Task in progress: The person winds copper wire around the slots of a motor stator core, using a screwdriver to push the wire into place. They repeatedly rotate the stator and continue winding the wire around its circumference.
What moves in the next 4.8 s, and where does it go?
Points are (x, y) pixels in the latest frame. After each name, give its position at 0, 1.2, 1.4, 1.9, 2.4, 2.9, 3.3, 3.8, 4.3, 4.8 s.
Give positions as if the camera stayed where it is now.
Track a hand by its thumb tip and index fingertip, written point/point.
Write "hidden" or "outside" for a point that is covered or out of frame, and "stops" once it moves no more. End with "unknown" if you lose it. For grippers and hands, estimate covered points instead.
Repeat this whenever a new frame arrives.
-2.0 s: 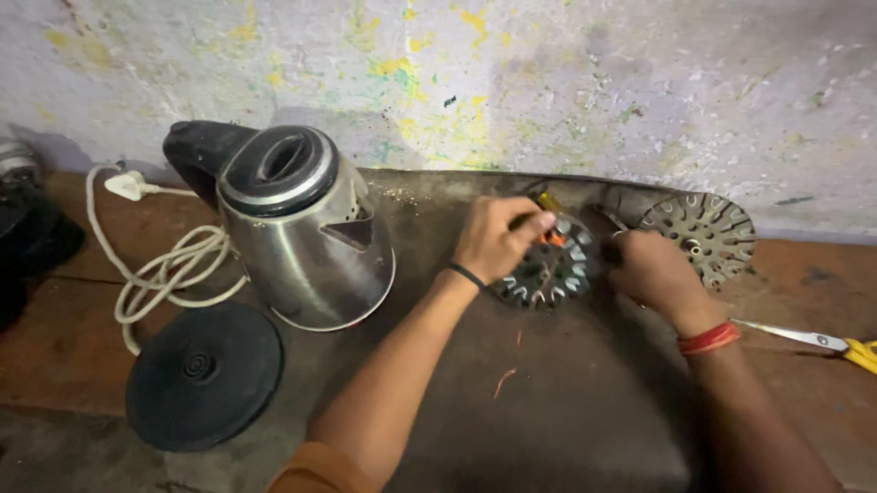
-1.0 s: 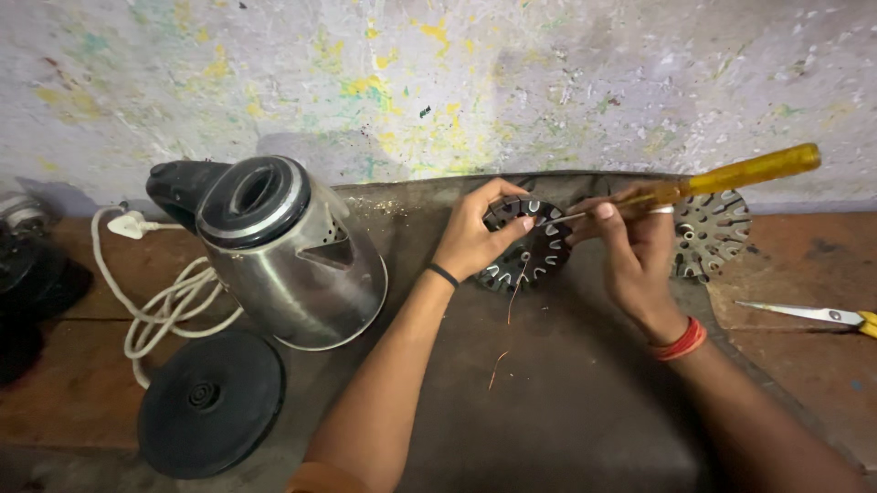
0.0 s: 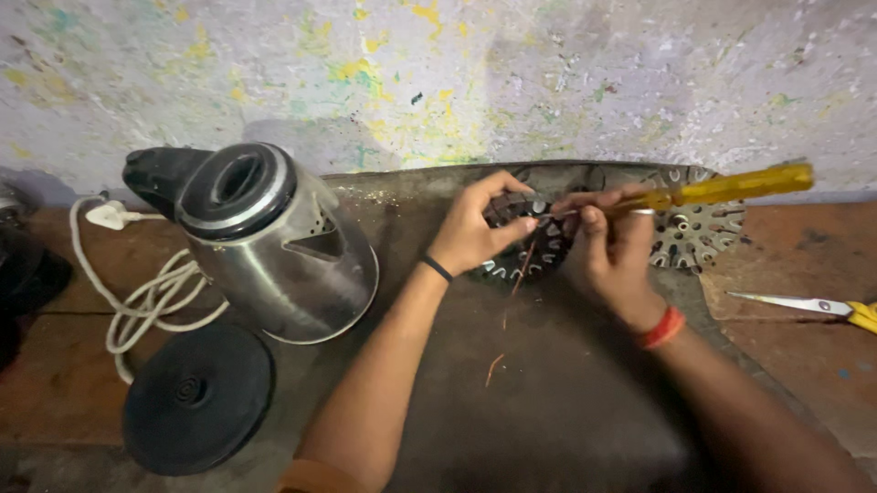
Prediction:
yellow-handled screwdriver: (677, 196) (666, 195) (650, 226) (660, 185) (611, 270) (590, 170) (576, 240) stops
thin copper wire: (506, 314) (502, 318) (502, 314) (505, 316) (508, 317) (506, 305) (503, 306) (507, 306) (522, 291) (538, 274)
left hand: (533, 224)/(529, 199) (531, 227)/(528, 201) (527, 219)/(524, 198) (526, 220)/(522, 197) (522, 220)/(526, 204) (520, 204)/(516, 194) (520, 213)/(516, 193) (522, 209)/(518, 196) (528, 231)/(523, 194) (533, 223)/(537, 208)
right hand: (590, 207)/(605, 198) (577, 207)/(591, 201) (568, 220)/(582, 214) (588, 197)/(596, 191) (568, 235)/(564, 223) (601, 206)/(607, 197) (572, 217)/(579, 204) (523, 282)/(527, 274) (513, 314)/(507, 301) (552, 237)/(549, 214)

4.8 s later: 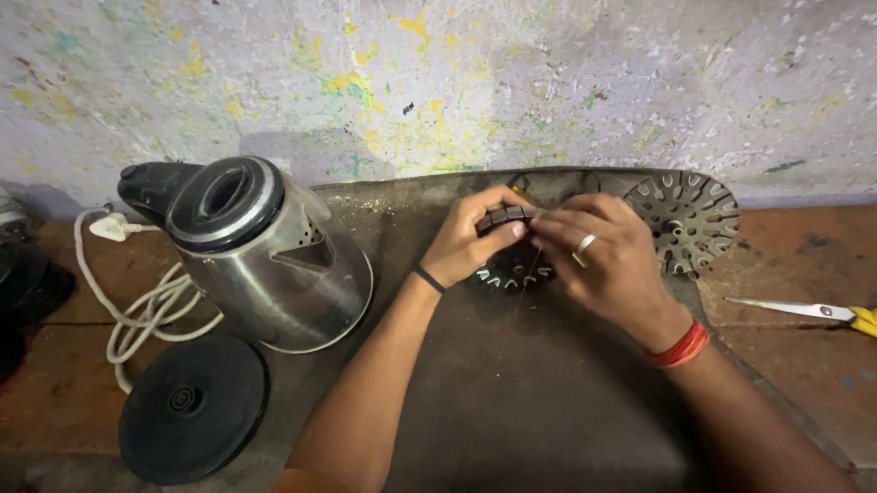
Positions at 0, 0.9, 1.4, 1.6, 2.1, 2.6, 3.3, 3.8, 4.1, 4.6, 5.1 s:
thin copper wire: (528, 281) (551, 289) (565, 294) (555, 310) (552, 313) (548, 329) (526, 385) (531, 375) (524, 387) (502, 367) (499, 394)
left hand: (522, 230)/(527, 214) (506, 209)/(505, 202) (510, 211)/(508, 165) (512, 209)/(506, 144) (518, 210)/(526, 178) (497, 190)/(512, 191) (517, 212)/(510, 174) (507, 202)/(511, 197) (515, 210)/(512, 190) (513, 225)/(517, 187) (477, 177)/(515, 192)
right hand: (541, 244)/(536, 221) (499, 368)/(512, 348) (568, 212)/(564, 189) (551, 223)/(554, 222) (548, 235)/(553, 246) (535, 262)/(545, 266) (524, 323)/(536, 316) (523, 323)/(544, 318) (515, 320)/(537, 319) (523, 264)/(521, 239) (516, 236)/(526, 217)

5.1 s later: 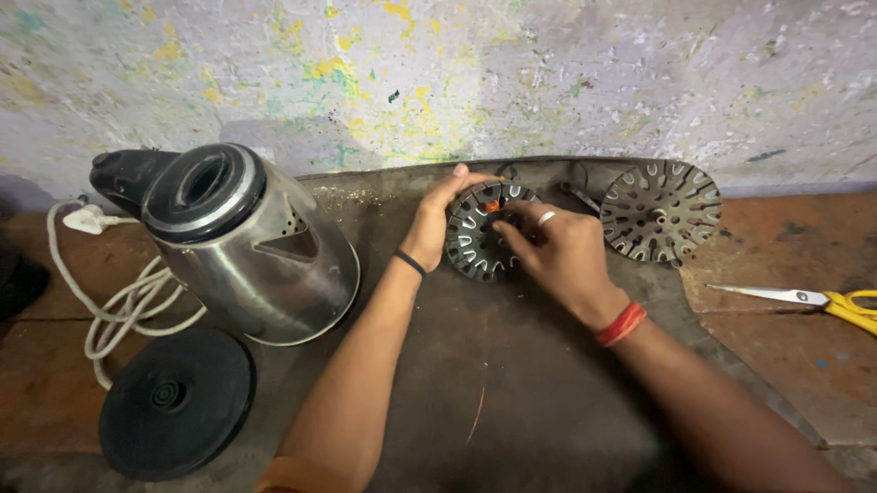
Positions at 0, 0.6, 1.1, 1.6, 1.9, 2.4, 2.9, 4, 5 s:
thin copper wire: (484, 383) (508, 357) (518, 365) (528, 382) (538, 387) (534, 385) (545, 391) (557, 386) (483, 288)
left hand: (460, 167)/(499, 181) (475, 176)/(492, 196) (494, 202)/(498, 197) (491, 203)/(501, 175) (498, 198)/(501, 178) (503, 213)/(495, 180) (498, 216)/(495, 181) (489, 222)/(501, 190) (508, 219)/(499, 186)
right hand: (499, 225)/(510, 206) (517, 233)/(516, 223) (530, 249)/(525, 225) (520, 275)/(517, 268) (512, 279)/(509, 272) (512, 282)/(502, 274) (516, 283)/(509, 279) (502, 337)/(490, 337) (485, 359)/(479, 351)

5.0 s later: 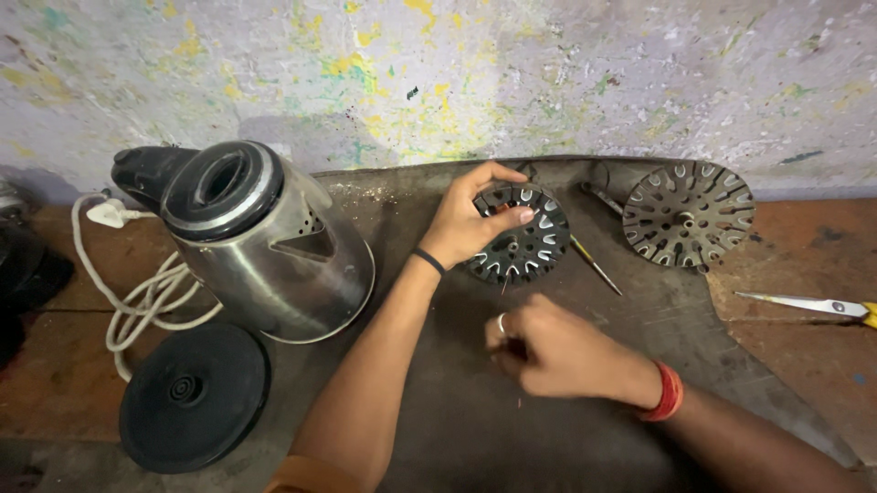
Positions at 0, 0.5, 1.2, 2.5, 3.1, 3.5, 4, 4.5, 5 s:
dark slotted stator core with copper coil: (518, 234) (519, 233) (533, 229) (536, 239) (530, 237) (528, 238) (522, 236) stops
thin copper wire: (504, 288) (490, 423) hidden (566, 313) (562, 328) (556, 335) (561, 334) (558, 337) (573, 341)
left hand: (531, 217)/(523, 183) (514, 194)/(523, 181) (505, 213)/(523, 225) (523, 214)/(574, 193) (545, 202)/(552, 169) (537, 213)/(545, 185) (521, 206)/(517, 180) (520, 194)/(525, 182) (528, 201)/(517, 194)
right hand: (504, 360)/(498, 352) (472, 415)/(503, 417) (532, 276)/(525, 268) (575, 195)/(583, 179) (550, 219)/(553, 187) (535, 232)/(537, 194) (533, 238)/(569, 177) (540, 254)/(544, 245) (547, 257)/(543, 252)

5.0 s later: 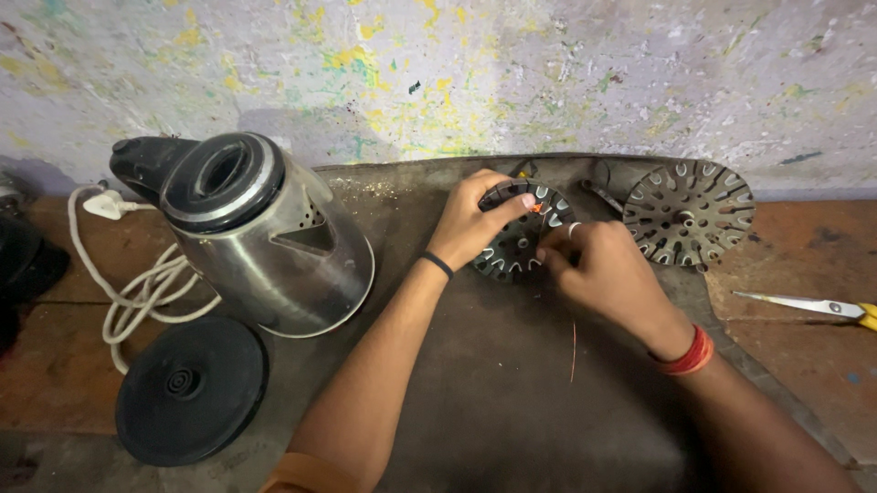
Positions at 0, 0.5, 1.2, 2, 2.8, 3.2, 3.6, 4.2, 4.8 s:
thin copper wire: (574, 340) (588, 356) (603, 381) (572, 408) (493, 320) (502, 314) (547, 364) (478, 403) (509, 336)
left hand: (530, 199)/(518, 193) (526, 196)/(518, 198) (525, 198)/(526, 183) (521, 198)/(531, 175) (519, 209)/(506, 180) (494, 184)/(518, 176) (502, 195)/(531, 186) (507, 194)/(531, 185) (512, 203)/(540, 193)
right hand: (548, 256)/(545, 251) (549, 289)/(535, 289) (531, 335)/(539, 337) (507, 358)/(521, 359) (573, 226)/(579, 220) (520, 279)/(514, 259) (506, 308)/(516, 303) (484, 369)/(463, 348) (517, 296)/(506, 279)

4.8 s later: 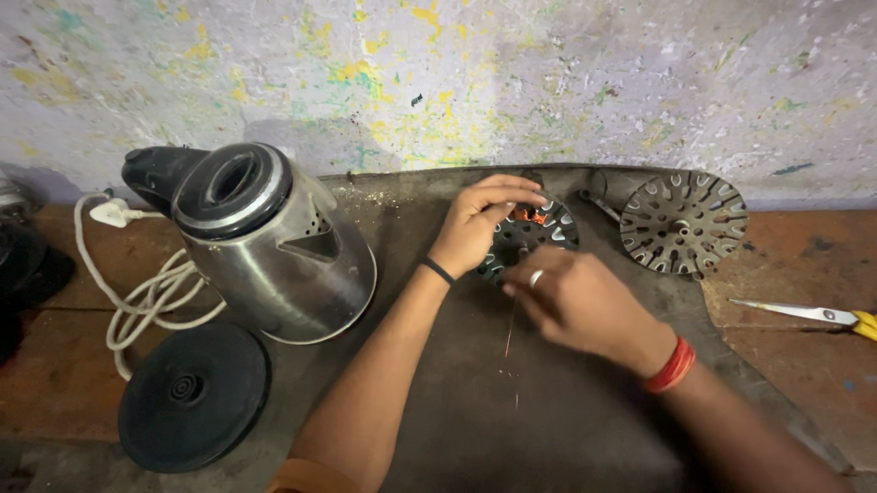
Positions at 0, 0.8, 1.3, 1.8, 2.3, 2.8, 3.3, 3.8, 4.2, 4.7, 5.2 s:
thin copper wire: (508, 340) (526, 315) (517, 325) (515, 336) (523, 309) (529, 309) (527, 314) (536, 310) (539, 290) (525, 373) (554, 341)
left hand: (512, 210)/(538, 200) (518, 199)/(538, 187) (526, 202)/(548, 189) (544, 216)/(543, 174) (539, 205)/(541, 175) (543, 214)/(540, 181) (526, 206)/(533, 189) (517, 215)/(540, 179) (521, 199)/(532, 180) (526, 220)/(519, 189) (516, 206)/(520, 177)
right hand: (516, 300)/(505, 284) (580, 207)/(564, 168) (568, 198)/(550, 187) (564, 205)/(560, 190) (544, 222)/(552, 183) (555, 210)/(548, 195) (553, 203)/(543, 204) (548, 215)/(542, 211) (541, 229)/(535, 216) (539, 241)/(559, 210) (562, 246)/(575, 243)

